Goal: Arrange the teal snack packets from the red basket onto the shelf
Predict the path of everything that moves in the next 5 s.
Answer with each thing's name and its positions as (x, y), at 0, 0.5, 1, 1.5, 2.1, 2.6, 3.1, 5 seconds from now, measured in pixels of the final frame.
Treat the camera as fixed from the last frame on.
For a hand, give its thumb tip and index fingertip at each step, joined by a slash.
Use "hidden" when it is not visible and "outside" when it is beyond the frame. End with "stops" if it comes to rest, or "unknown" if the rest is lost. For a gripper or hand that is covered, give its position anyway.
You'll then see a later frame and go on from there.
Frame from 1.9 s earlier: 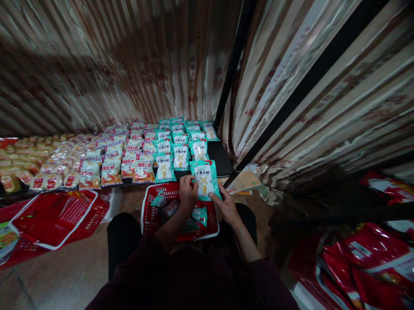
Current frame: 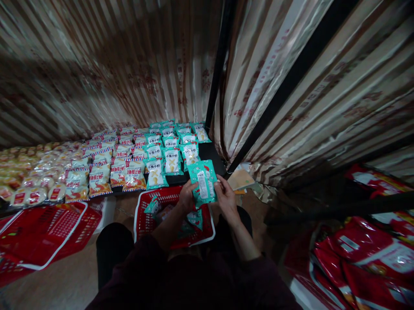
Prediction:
teal snack packet: (203, 183) (204, 176) (205, 171) (211, 168) (217, 170) (212, 167) (212, 160) (212, 142)
left hand: (201, 181)/(202, 177) (199, 167)/(201, 170) unknown
right hand: (216, 182)/(216, 175) (215, 177)/(214, 170) (216, 174)/(210, 165) (209, 174)/(214, 163) (218, 172)/(218, 166) (215, 171)/(218, 164) (217, 168)/(224, 156) (219, 149)/(221, 139)

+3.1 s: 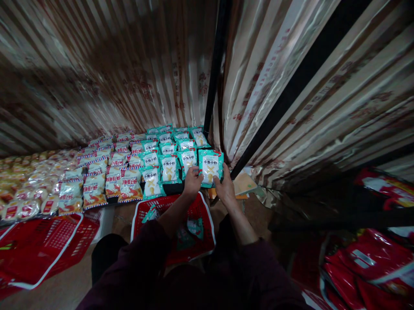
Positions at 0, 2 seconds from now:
teal snack packet: (211, 168) (210, 148)
left hand: (204, 175)/(200, 168) (209, 157)/(203, 152)
right hand: (215, 176)/(223, 163) (218, 156)/(220, 144)

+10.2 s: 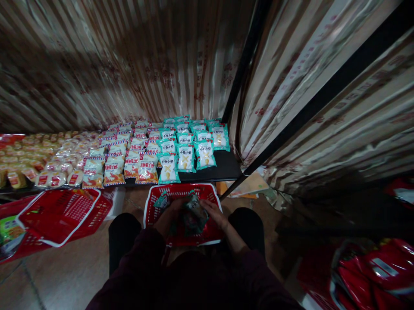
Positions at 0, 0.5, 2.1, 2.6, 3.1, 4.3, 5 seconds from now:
teal snack packet: (195, 209) (201, 205) (208, 188) (210, 187) (209, 188) (206, 182) (206, 186)
right hand: (201, 203)/(198, 203) (205, 201)/(202, 199) (212, 197)/(212, 185) (215, 197)/(215, 184) (214, 197)/(215, 184) (205, 200)/(209, 180) (215, 191)/(213, 187)

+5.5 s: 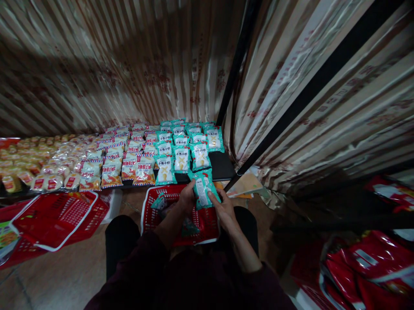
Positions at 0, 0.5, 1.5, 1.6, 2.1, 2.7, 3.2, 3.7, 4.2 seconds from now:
teal snack packet: (204, 189) (205, 189) (208, 197) (207, 195) (209, 193) (210, 192) (215, 190) (221, 183) (224, 171)
right hand: (210, 192)/(211, 190) (207, 196)/(210, 189) (217, 184)/(218, 181) (217, 186)/(217, 182) (219, 188)/(215, 184) (208, 195)/(213, 181) (216, 191)/(218, 183) (224, 185)/(225, 181) (228, 175)/(232, 167)

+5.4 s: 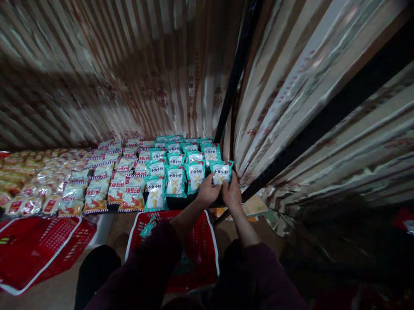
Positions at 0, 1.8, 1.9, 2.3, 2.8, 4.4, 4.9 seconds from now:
teal snack packet: (221, 174) (215, 167) (215, 167) (214, 168) (215, 167) (216, 170) (216, 170)
left hand: (221, 186)/(216, 172) (222, 172)/(216, 168) unknown
right hand: (226, 180)/(231, 169) (221, 172)/(222, 161) (221, 173)/(223, 161) (221, 173)/(222, 163) (220, 173)/(222, 163) (185, 247)/(180, 241) (174, 255)/(176, 254)

